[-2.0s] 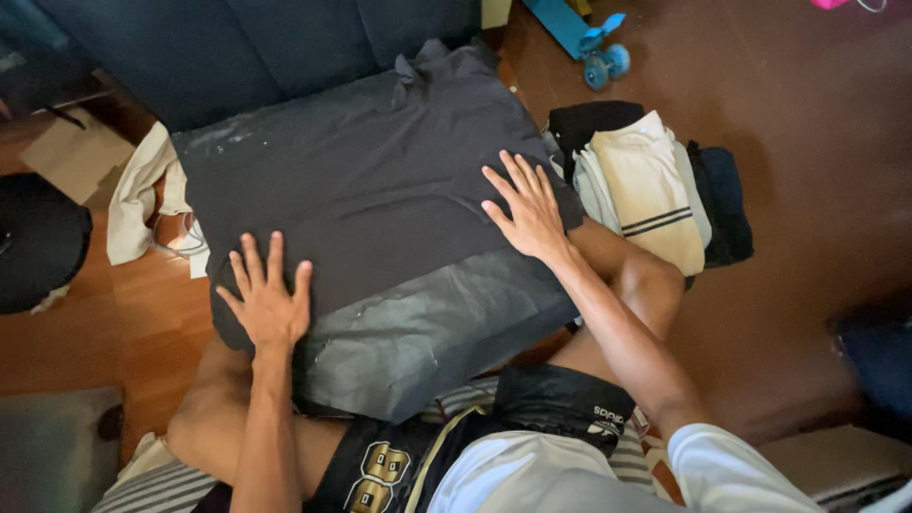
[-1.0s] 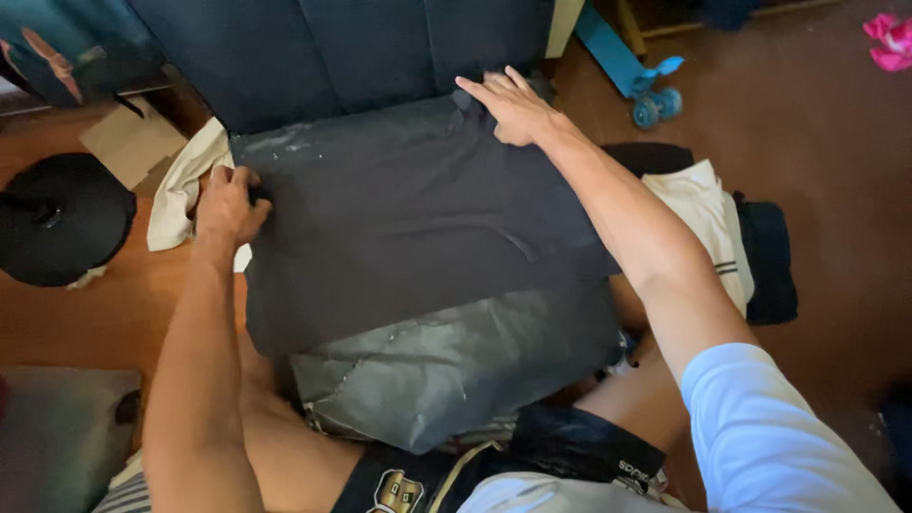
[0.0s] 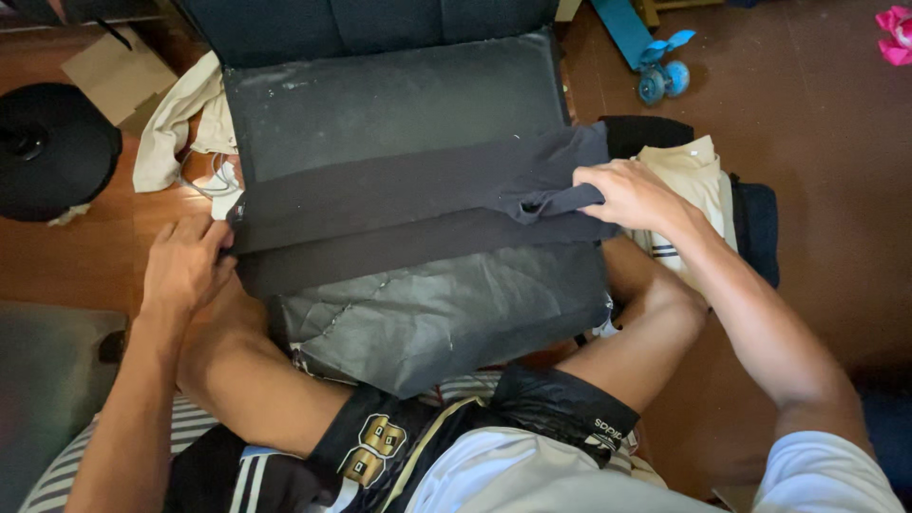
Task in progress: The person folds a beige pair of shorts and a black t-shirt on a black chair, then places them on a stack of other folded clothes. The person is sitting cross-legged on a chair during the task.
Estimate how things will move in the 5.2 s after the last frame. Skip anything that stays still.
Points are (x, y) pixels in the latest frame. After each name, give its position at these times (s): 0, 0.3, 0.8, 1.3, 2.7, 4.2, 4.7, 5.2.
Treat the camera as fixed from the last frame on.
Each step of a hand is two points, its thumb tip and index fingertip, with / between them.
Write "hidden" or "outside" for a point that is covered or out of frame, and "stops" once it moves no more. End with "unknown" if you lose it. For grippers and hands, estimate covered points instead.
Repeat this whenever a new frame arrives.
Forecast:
black t-shirt: (413, 211) (415, 216) (424, 212) (429, 213) (423, 209) (402, 214) (356, 213) (286, 234)
left hand: (233, 262)/(225, 244) (227, 272)/(223, 260) (370, 261)/(367, 250) (532, 248)/(529, 238) (496, 148)/(492, 139) (238, 216)/(253, 231) (142, 226)/(138, 215) (159, 183)/(87, 122)
right hand: (580, 210)/(583, 193) (602, 215)/(594, 194) (601, 234)/(608, 212) (614, 222)/(620, 210) (597, 138)/(603, 136) (475, 200)/(469, 163) (452, 202)/(447, 164) (383, 203)/(383, 160)

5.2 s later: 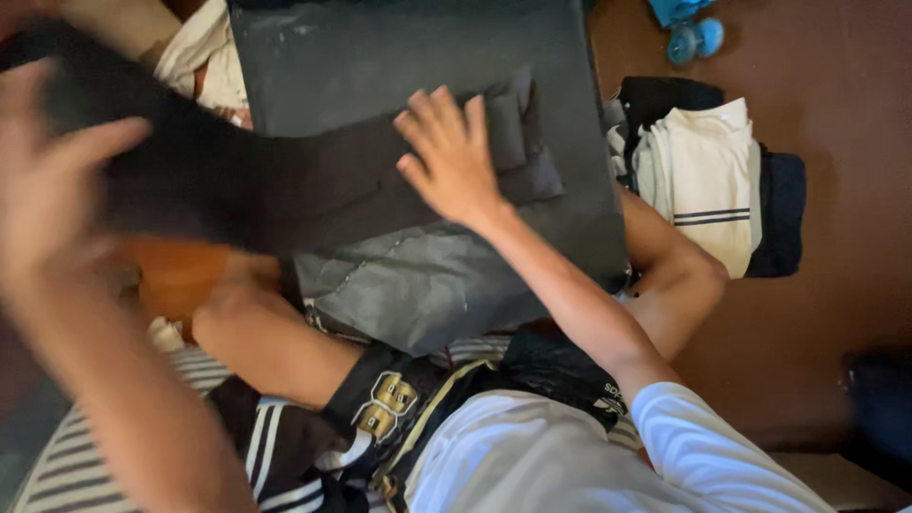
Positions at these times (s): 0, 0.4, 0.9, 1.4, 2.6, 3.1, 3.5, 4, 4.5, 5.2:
black t-shirt: (306, 188) (431, 161) (440, 143) (432, 130) (432, 130) (432, 130) (432, 130) (432, 130) (432, 130) (439, 122)
left hand: (178, 127)/(102, 55) (469, 96)/(436, 45) (534, 136)/(537, 95) (432, 154)/(410, 103) (414, 161)/(393, 107) (376, 164)/(352, 111) (432, 160)/(416, 105) (417, 149)/(379, 92) (402, 154)/(388, 112) (323, 116)/(307, 86)
right hand: (403, 163)/(405, 117) (477, 123)/(480, 89) (520, 108)/(517, 101) (490, 133)/(497, 73) (547, 165)/(548, 141) (447, 140)/(457, 88) (456, 121)/(473, 74) (462, 117)/(482, 62) (501, 124)/(512, 82) (519, 96)/(535, 52)

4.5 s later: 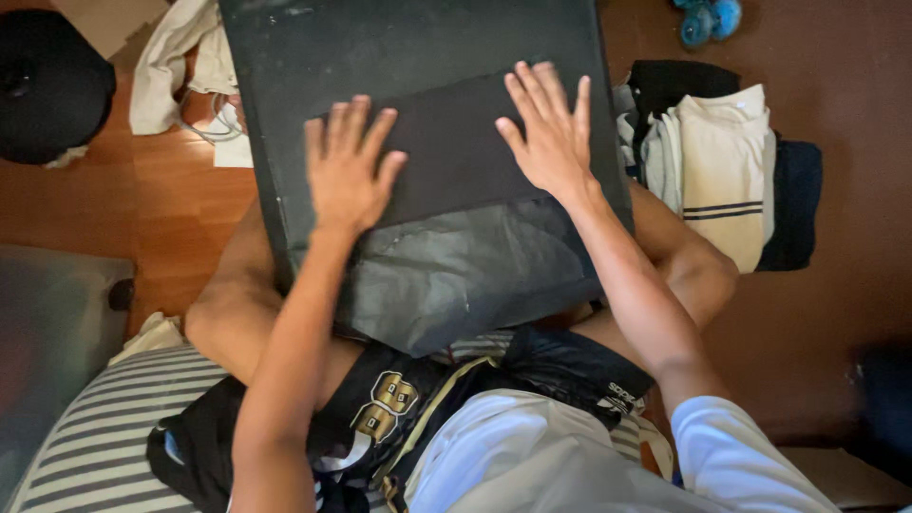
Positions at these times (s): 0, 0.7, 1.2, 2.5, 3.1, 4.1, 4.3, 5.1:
black t-shirt: (445, 150) (430, 132) (439, 137) (424, 168) stops
left hand: (395, 156)/(378, 112) (310, 119)/(291, 87) (331, 217)/(337, 196) (349, 89)/(343, 76) (399, 153)/(368, 98) (415, 181)/(400, 130) (399, 167)/(373, 117) (426, 155)/(421, 117)
right hand: (498, 121)/(508, 76) (516, 92)/(532, 42) (568, 180)/(544, 163) (465, 125)/(484, 74) (457, 136)/(475, 85) (476, 165)/(493, 115) (485, 166)/(501, 116) (443, 151)/(448, 110)

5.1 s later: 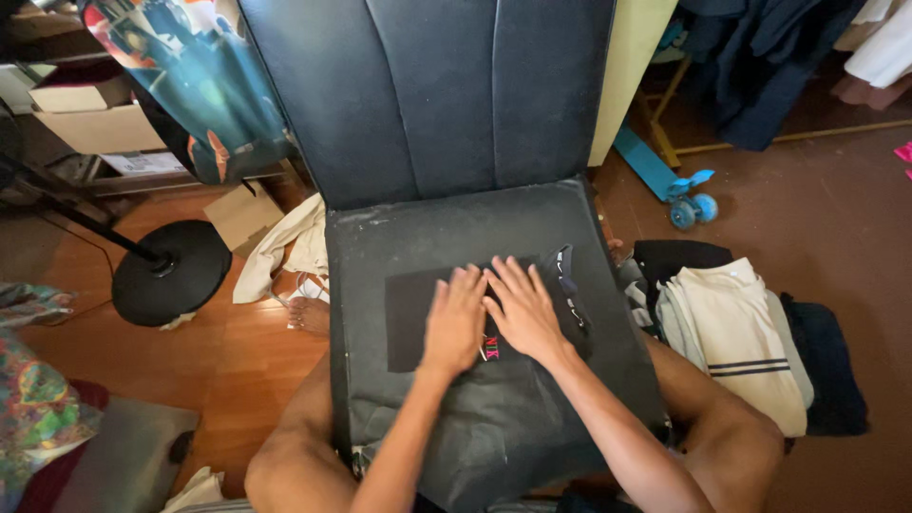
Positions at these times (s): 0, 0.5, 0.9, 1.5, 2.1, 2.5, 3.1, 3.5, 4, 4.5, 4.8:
black t-shirt: (482, 313) (482, 313) (482, 313) (480, 316) (486, 323) (497, 348) (485, 334) (479, 305) (484, 303) (484, 303) (480, 312)
left hand: (476, 304)/(472, 276) (435, 291)/(418, 256) (501, 310)/(490, 272) (417, 293)/(411, 271) (419, 368)/(423, 350) (460, 358)/(443, 333) (433, 306)/(415, 294) (431, 275)/(417, 251) (441, 301)/(419, 262) (459, 307)/(452, 271) (414, 298)/(408, 270)
right hand: (490, 301)/(494, 270) (512, 288)/(526, 247) (488, 312)/(488, 276) (534, 299)/(527, 261) (570, 338)/(566, 315) (539, 347)/(537, 308) (505, 300)/(526, 276) (499, 273)/(512, 242) (518, 292)/(535, 248) (511, 291)/(527, 253) (527, 298)/(529, 259)

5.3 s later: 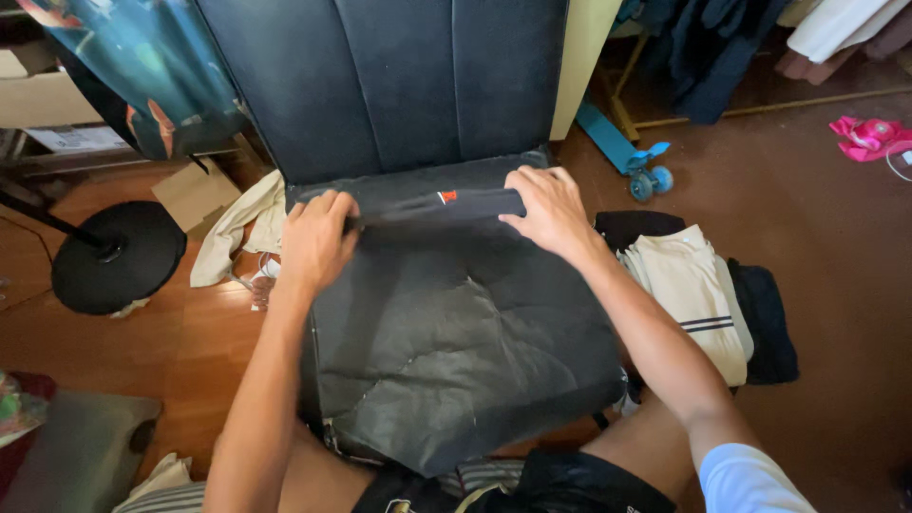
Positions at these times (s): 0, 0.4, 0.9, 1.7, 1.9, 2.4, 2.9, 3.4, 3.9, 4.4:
black t-shirt: (435, 211) (451, 277) (454, 273) (454, 273) (457, 282) (444, 225) (454, 262) (460, 264) (451, 271) (447, 208)
left hand: (356, 239)/(352, 222) (383, 338)/(385, 318) (433, 262)/(415, 229) (394, 259)/(381, 223) (392, 269)/(386, 239) (363, 252)/(363, 232) (391, 315)/(378, 305) (439, 286)/(421, 235) (374, 265)/(352, 240) (348, 245)/(344, 224)
right hand: (507, 224)/(512, 198) (527, 317)/(525, 285) (476, 259)/(495, 218) (486, 262)/(490, 214) (503, 273)/(495, 227) (523, 240)/(518, 213) (528, 317)/(528, 288) (484, 275)/(492, 230) (514, 250)/(536, 209) (544, 223)/(553, 199)

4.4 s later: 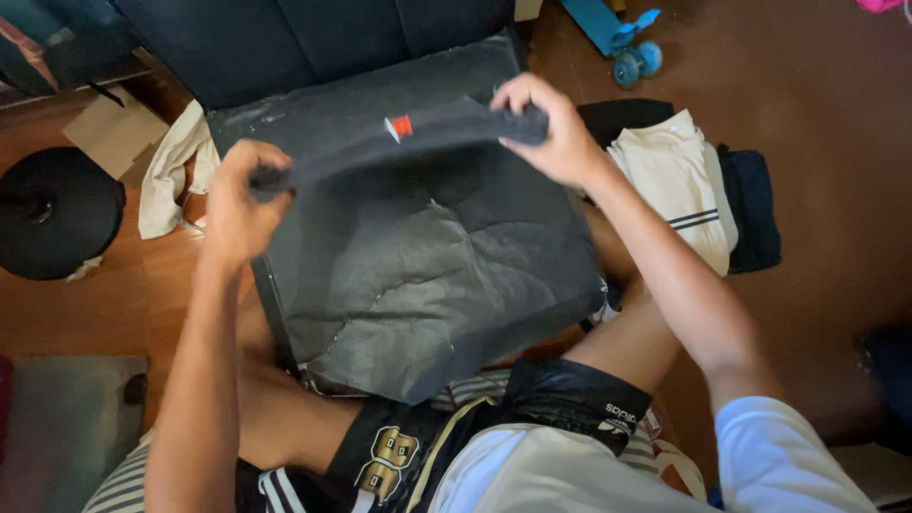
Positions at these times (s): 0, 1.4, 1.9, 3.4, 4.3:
black t-shirt: (399, 143) (420, 211) (417, 210) (423, 207) (538, 213)
left hand: (290, 197)/(278, 173) (436, 161)/(421, 157) (433, 169)/(420, 148) (394, 207)/(363, 173) (474, 269)/(466, 264)
right hand: (514, 150)/(522, 121) (513, 219)/(526, 203) (505, 149)/(506, 144) (486, 215)/(524, 186) (623, 164)/(622, 118)

